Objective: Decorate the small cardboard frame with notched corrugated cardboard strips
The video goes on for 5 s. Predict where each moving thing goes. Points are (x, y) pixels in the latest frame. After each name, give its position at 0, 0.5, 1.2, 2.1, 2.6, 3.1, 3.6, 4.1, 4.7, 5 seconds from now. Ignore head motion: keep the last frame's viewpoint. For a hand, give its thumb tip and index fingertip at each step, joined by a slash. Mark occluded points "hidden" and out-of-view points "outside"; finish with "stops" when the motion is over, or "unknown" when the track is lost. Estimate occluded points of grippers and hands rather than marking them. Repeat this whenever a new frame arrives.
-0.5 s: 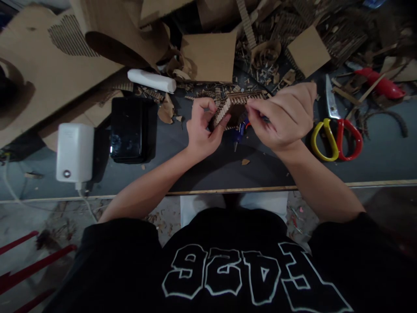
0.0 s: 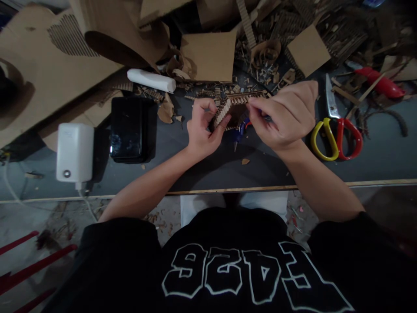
small square cardboard frame: (235, 112) (234, 112) (233, 115) (235, 117) (235, 118) (235, 118) (234, 117) (236, 119) (239, 122) (240, 123)
left hand: (226, 121)/(212, 111) (227, 123)/(213, 111) (223, 118)/(218, 104) (230, 119)/(231, 109) (230, 119)/(232, 109) (231, 121)/(232, 110) (228, 116)/(226, 112) (230, 122)/(225, 117) (234, 127)/(227, 122) (234, 127)/(229, 122)
right hand: (245, 104)/(239, 104) (245, 105)/(238, 105) (241, 100)/(245, 100) (241, 103)/(242, 110) (238, 105)/(238, 108) (238, 107)/(239, 110) (239, 112)/(244, 104) (245, 109)/(248, 106) (243, 114)/(248, 114) (242, 119)/(247, 119)

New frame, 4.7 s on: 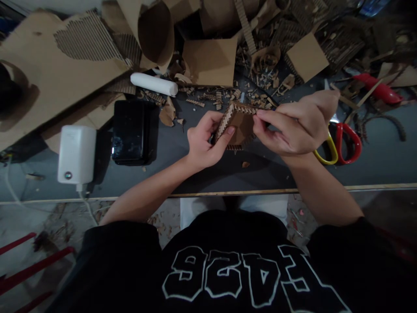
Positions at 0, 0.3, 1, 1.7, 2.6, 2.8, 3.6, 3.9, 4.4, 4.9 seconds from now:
small square cardboard frame: (240, 126) (240, 128) (241, 128) (240, 130) (241, 127) (226, 108) (229, 112) (232, 114) (226, 112) (231, 114)
left hand: (235, 132)/(228, 126) (234, 132)/(230, 126) (232, 136)/(228, 125) (234, 136)/(231, 127) (230, 131)/(227, 122) (216, 113)/(212, 108) (221, 114)/(226, 104) (224, 135)/(230, 108) (228, 147)/(226, 100) (235, 152)/(228, 95)
right hand: (243, 119)/(249, 118) (242, 124)/(248, 123) (243, 128)/(247, 123) (239, 133)/(239, 127) (242, 127)/(241, 116) (254, 106)/(258, 78) (246, 104)/(244, 100) (247, 101)/(245, 99) (234, 118)/(230, 111) (235, 116)/(236, 115)

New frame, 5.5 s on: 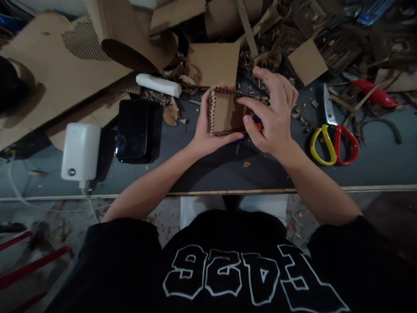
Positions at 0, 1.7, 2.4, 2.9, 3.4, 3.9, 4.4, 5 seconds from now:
small square cardboard frame: (228, 112) hidden (223, 117) (227, 123) (225, 131) stops
blue hot glue gun: (254, 121) (250, 120) (264, 111) (258, 120) stops
corrugated cardboard strip: (248, 28) (248, 28) (248, 28) (248, 28) (243, 56) (238, 87) (230, 102) (204, 88)
right hand: (244, 114)/(232, 101) (256, 128)/(251, 120) (270, 123)/(264, 107) (274, 92)/(269, 92) unknown

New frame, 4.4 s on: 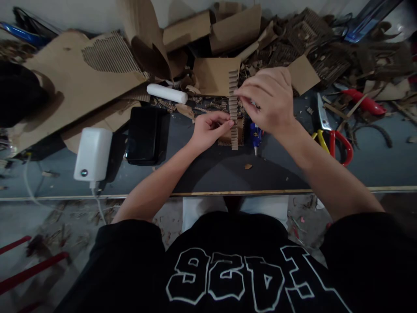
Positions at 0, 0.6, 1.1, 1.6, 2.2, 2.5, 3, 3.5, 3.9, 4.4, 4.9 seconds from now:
corrugated cardboard strip: (233, 110) (209, 97) (211, 98) (214, 102) (215, 103) (213, 102) (213, 112) (212, 117) (212, 118) (214, 121) (212, 121)
scissors with red and yellow handles: (327, 131) (327, 132) (356, 123) (282, 157) (277, 156) (276, 156) (279, 161) (276, 164) stops
left hand: (234, 122)/(232, 122) (218, 105)/(217, 107) (217, 102)/(216, 111) (221, 100)/(217, 114) (221, 101)/(217, 115) (219, 103)/(215, 114) (239, 119)/(234, 118) (229, 126)/(230, 123) (228, 127)/(230, 124) (228, 134)/(230, 129) (228, 135)/(228, 130)
right hand: (237, 95)/(235, 98) (323, 147)/(333, 140) (333, 134)/(349, 142) (296, 184)/(279, 176) (274, 173)/(278, 176) (273, 173)/(284, 179) (284, 184)/(277, 181) (299, 191)/(273, 184) (301, 191)/(273, 183) (283, 194)/(274, 180) (275, 187)/(281, 184)

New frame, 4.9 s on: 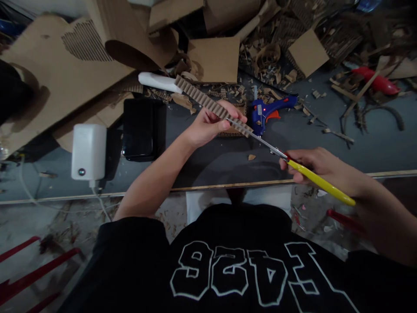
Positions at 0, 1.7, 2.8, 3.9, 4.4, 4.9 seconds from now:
corrugated cardboard strip: (214, 107) (211, 117) (217, 109) (211, 115) (214, 121) (216, 120)
left hand: (231, 124)/(229, 119) (242, 149)/(240, 132) (243, 138)/(241, 130) (242, 146)/(241, 133) (243, 151)/(250, 129) (243, 148)/(245, 131)
right hand: (282, 178)/(287, 174) (278, 181)/(288, 176) (287, 188)/(270, 171) (276, 186)/(277, 173) (283, 184)/(292, 175) (296, 188)/(301, 178)

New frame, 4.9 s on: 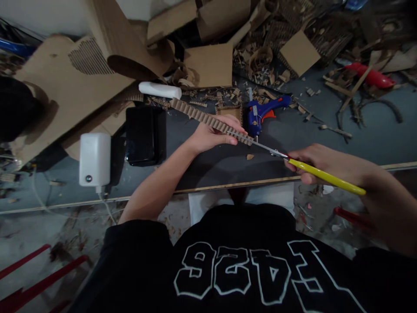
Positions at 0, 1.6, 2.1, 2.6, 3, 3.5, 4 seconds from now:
left hand: (239, 148)/(241, 132) (237, 154)/(242, 134) (235, 151)/(240, 132) (228, 138)/(229, 124) (229, 140)/(228, 126) (230, 141)/(229, 127) (231, 145)/(232, 130)
right hand: (292, 184)/(299, 174) (276, 178)/(283, 176) (270, 174)/(292, 179) (280, 179)/(279, 174) (276, 174)/(287, 178) (274, 176)/(287, 178) (272, 176)/(293, 179)

